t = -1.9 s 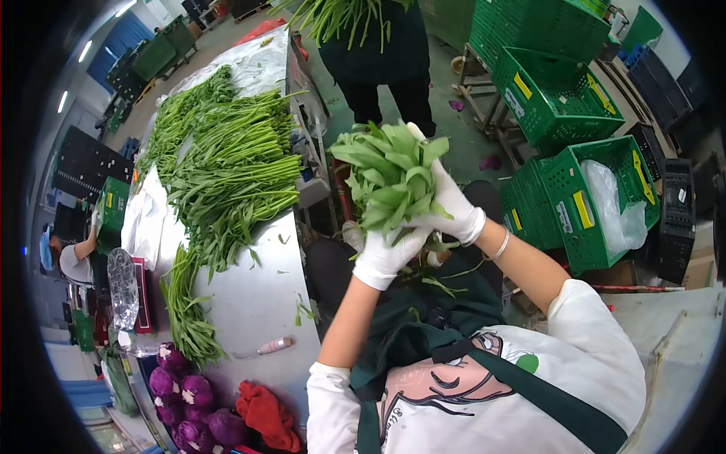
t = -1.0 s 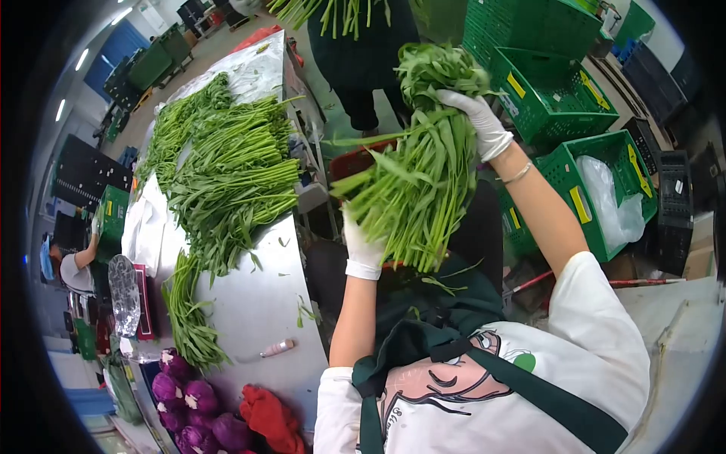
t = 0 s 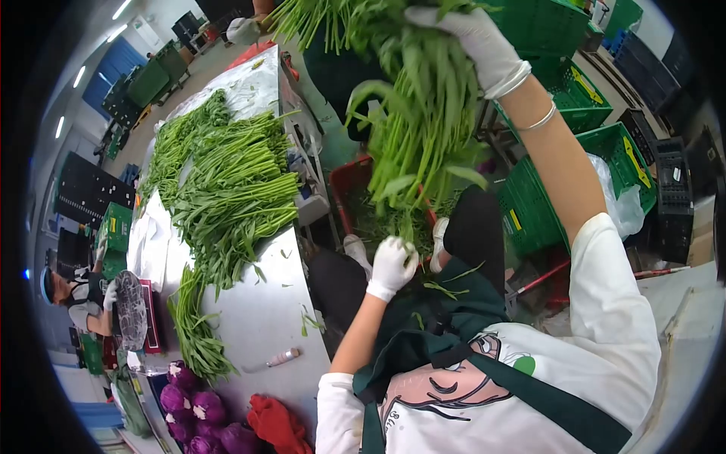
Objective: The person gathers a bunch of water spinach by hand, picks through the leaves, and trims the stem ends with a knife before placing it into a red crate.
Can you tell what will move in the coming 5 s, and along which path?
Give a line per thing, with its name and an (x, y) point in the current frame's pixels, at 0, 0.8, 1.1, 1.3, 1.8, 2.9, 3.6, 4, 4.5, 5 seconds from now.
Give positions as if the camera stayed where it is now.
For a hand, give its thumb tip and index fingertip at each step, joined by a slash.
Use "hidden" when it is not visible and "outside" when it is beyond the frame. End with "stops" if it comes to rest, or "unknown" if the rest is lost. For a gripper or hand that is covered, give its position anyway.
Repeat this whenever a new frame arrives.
bunch of water spinach: (422, 96) (440, 101) (438, 105) (417, 117) (438, 110) (421, 133) (441, 119) (436, 135) (450, 111) (419, 125)
left hand: (414, 250)/(410, 247) (357, 233)/(371, 225) (359, 198)/(360, 194) (393, 190)/(379, 169) (397, 224)/(398, 215) (392, 186)/(406, 182) (395, 222)/(399, 214) (359, 217)/(383, 197) (392, 220)/(389, 196) (421, 227)/(417, 209)
right hand: (412, 15)/outside (476, 15)/(461, 14) (442, 44)/(427, 36) (405, 63)/(387, 46) (469, 7)/(440, 2) (429, 113)/(411, 84) (472, 33)/(452, 17) (487, 44)/(472, 38) (457, 63)/(447, 47) (411, 67)/(402, 54)

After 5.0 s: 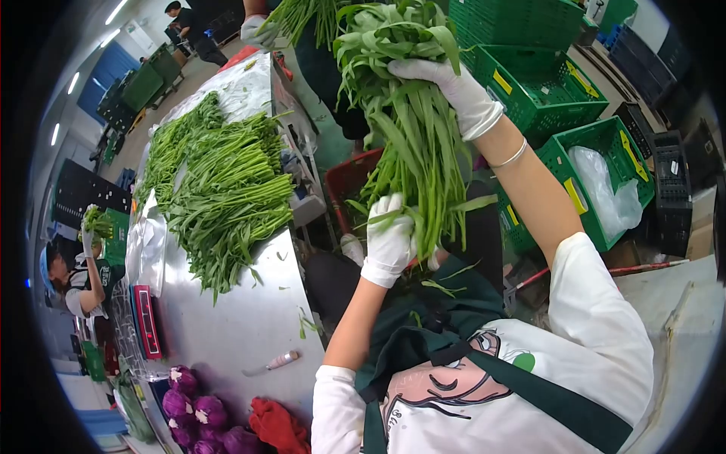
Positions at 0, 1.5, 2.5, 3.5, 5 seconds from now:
bunch of water spinach: (411, 125) (442, 117) (443, 130) (452, 134) (466, 124)
left hand: (416, 227)/(412, 209) (367, 209)/(365, 199) (369, 215)/(370, 198) (343, 264)/(353, 266) (403, 217)/(410, 203)
right hand: (401, 65)/(392, 52) (458, 55)/(444, 44) (454, 45)/(434, 38) (504, 42)/(489, 35) (513, 38)/(497, 28)

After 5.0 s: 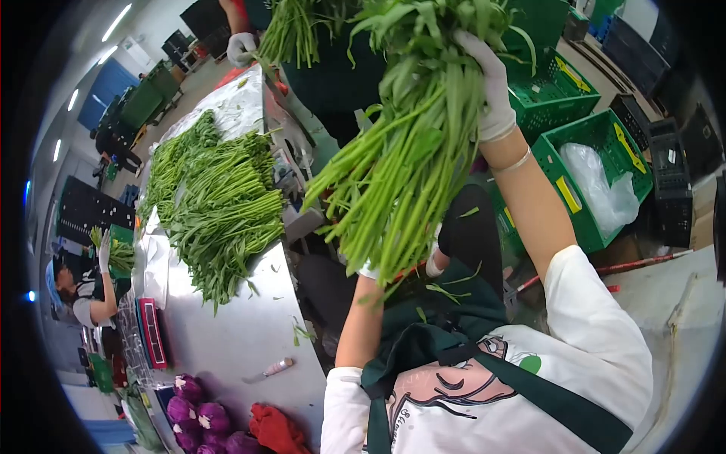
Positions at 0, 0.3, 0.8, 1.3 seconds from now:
bunch of water spinach: (422, 134) (411, 157) (386, 144) (355, 162)
left hand: (388, 227)/(395, 213) (340, 245)/(354, 237) (347, 224)/(356, 236) (341, 218)/(337, 210)
right hand: (462, 39)/(446, 32) (464, 58)/(447, 51) (408, 73)/(397, 62) (372, 116)/(356, 102)

